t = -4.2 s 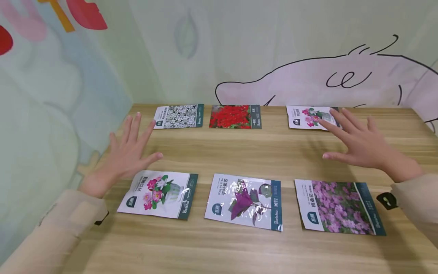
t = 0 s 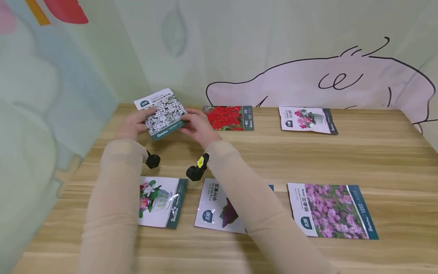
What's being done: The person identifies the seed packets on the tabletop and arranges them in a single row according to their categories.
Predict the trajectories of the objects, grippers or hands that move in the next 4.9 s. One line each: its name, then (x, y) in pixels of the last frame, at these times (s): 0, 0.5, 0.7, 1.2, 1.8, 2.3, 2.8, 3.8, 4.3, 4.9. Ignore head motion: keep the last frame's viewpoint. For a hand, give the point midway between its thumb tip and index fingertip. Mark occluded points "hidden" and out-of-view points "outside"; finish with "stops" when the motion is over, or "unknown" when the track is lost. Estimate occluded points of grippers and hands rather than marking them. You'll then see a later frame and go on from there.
white flower seed packet: (162, 113) (159, 128) (157, 134) (154, 142) stops
left hand: (153, 109) (148, 119) (141, 123) (137, 133) (132, 123) (156, 111) (184, 112) (197, 115) (203, 113) (214, 112)
right hand: (174, 115) (166, 128) (167, 135) (164, 142) (183, 130) (231, 105) (248, 108) (247, 110) (246, 113) (233, 123)

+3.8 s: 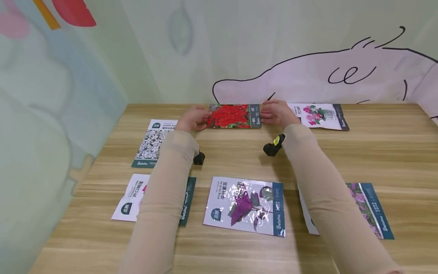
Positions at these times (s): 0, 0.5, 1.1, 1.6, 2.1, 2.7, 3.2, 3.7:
red flower seed packet: (233, 116) (240, 113) (232, 113) (235, 117) (228, 120) (211, 133) (199, 140) (199, 143)
left hand: (204, 114) (209, 111) (220, 111) (222, 114) (211, 117) (190, 129) (178, 136) (177, 138)
right hand: (253, 107) (253, 111) (239, 121) (244, 121) (236, 125) (221, 135) (209, 141) (209, 140)

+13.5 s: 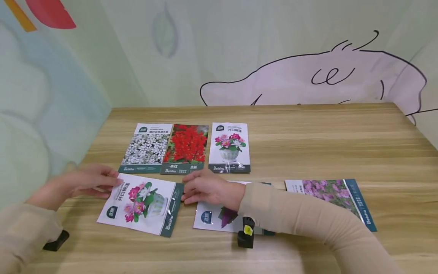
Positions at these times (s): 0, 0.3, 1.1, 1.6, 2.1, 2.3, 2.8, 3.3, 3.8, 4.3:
pink lotus seed packet: (142, 204) (149, 201) (191, 195) (207, 149) (225, 138) (238, 137) (265, 140) (271, 143) (274, 146) (273, 147)
left hand: (117, 182) (126, 173) (171, 161) (179, 144) (201, 137) (212, 134) (239, 136) (244, 140) (244, 142) (232, 130)
right hand: (175, 185) (168, 190) (185, 174) (209, 140) (227, 127) (239, 125) (263, 131) (273, 134) (277, 135) (279, 138)

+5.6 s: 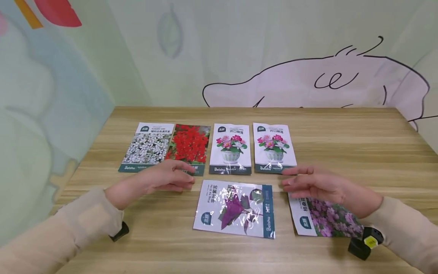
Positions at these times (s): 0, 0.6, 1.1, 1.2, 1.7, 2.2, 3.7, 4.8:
purple leaf seed packet: (235, 208) (235, 208) (233, 208) (233, 208) (250, 209) (263, 180) (301, 135) (319, 145)
left hand: (187, 174) (189, 182) (194, 181) (196, 180) (228, 168) (230, 153) (273, 136) (289, 139)
right hand: (277, 176) (269, 180) (261, 184) (259, 185) (249, 195) (262, 168) (307, 126) (323, 137)

